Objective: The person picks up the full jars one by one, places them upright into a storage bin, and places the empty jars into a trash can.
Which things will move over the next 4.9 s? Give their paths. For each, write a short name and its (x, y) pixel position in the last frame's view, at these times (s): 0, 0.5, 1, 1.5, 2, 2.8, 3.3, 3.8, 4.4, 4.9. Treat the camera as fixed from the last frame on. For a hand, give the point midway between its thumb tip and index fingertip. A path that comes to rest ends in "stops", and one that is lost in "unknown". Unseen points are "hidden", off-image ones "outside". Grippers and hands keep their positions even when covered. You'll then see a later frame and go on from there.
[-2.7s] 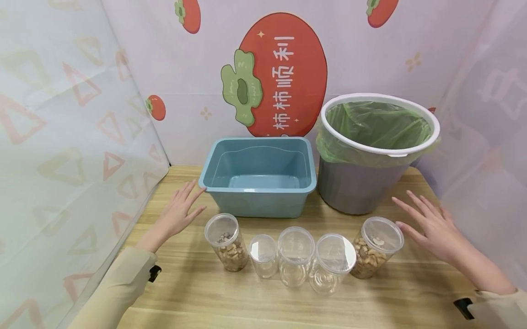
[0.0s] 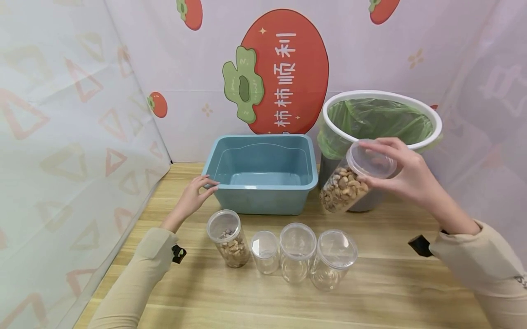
clear lidded jar of nuts: (356, 178) (339, 145) (304, 134) (293, 149) (292, 162) (292, 170) stops
right hand: (366, 166) (345, 121) (303, 109) (287, 128) (284, 144) (286, 161) (287, 163) (283, 165) (259, 177) (236, 201)

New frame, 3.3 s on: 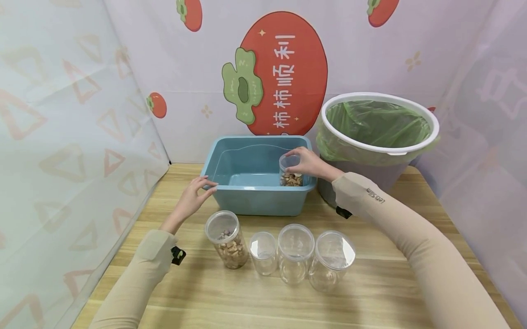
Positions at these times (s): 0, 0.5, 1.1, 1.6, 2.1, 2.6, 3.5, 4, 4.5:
clear lidded jar of nuts: (228, 240) (228, 240) (228, 240) (228, 240) (228, 240) (228, 240) (227, 241) (222, 226) (224, 205)
right hand: (286, 164) (281, 166) (258, 178) (234, 201) (218, 217) (217, 224) (217, 228) (214, 207) (217, 182)

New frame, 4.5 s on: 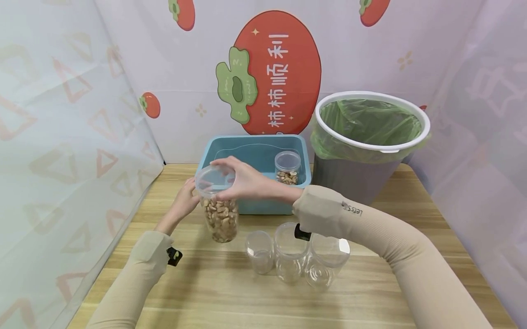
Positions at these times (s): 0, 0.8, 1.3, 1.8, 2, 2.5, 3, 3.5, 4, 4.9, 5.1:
clear lidded jar of nuts: (219, 205) (237, 157) (244, 146) (250, 155) (252, 161) (253, 169) (255, 173) stops
left hand: (207, 187) (210, 188) (210, 188) (210, 188) (211, 188) (211, 188) (210, 188) (210, 188) (211, 188) (229, 200) (238, 212)
right hand: (211, 182) (231, 123) (239, 115) (245, 129) (246, 139) (247, 156) (251, 167) (254, 164) (256, 169) (316, 157) (343, 151)

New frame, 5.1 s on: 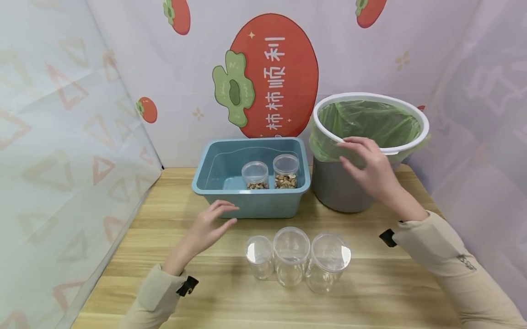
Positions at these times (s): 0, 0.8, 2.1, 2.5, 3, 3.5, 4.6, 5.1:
small empty clear jar: (260, 257) (260, 257) (256, 252) (250, 229) (246, 198) (259, 163) (320, 104) (335, 110)
left hand: (237, 217) (260, 248) (259, 250) (251, 226) (247, 191) (259, 152) (318, 91) (333, 98)
right hand: (341, 154) (390, 154) stops

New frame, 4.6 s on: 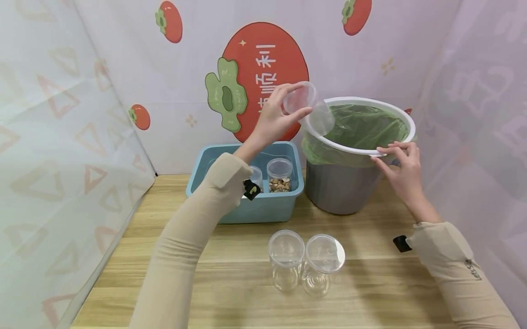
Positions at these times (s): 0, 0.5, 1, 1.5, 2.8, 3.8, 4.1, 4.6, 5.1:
small empty clear jar: (310, 109) (325, 114) hidden hidden hidden hidden hidden hidden hidden
tall empty clear jar: (286, 260) (286, 260) (286, 260) (286, 260) (286, 260) (286, 260) (286, 258) (286, 256) (281, 237)
left hand: (308, 96) (322, 102) (312, 131) (301, 158) (291, 224) (295, 255) (296, 258) (293, 253) (285, 232)

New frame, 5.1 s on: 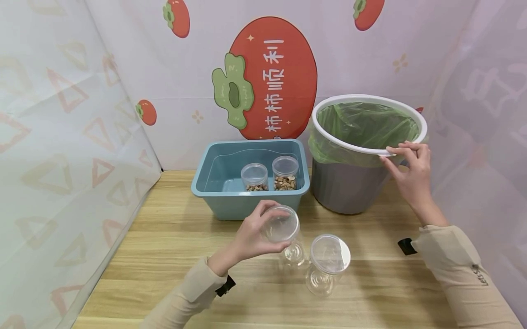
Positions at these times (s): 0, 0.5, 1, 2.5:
tall empty clear jar: (286, 237) (281, 209) (286, 180) (317, 93)
left hand: (290, 232) (283, 202) (283, 163) (298, 63)

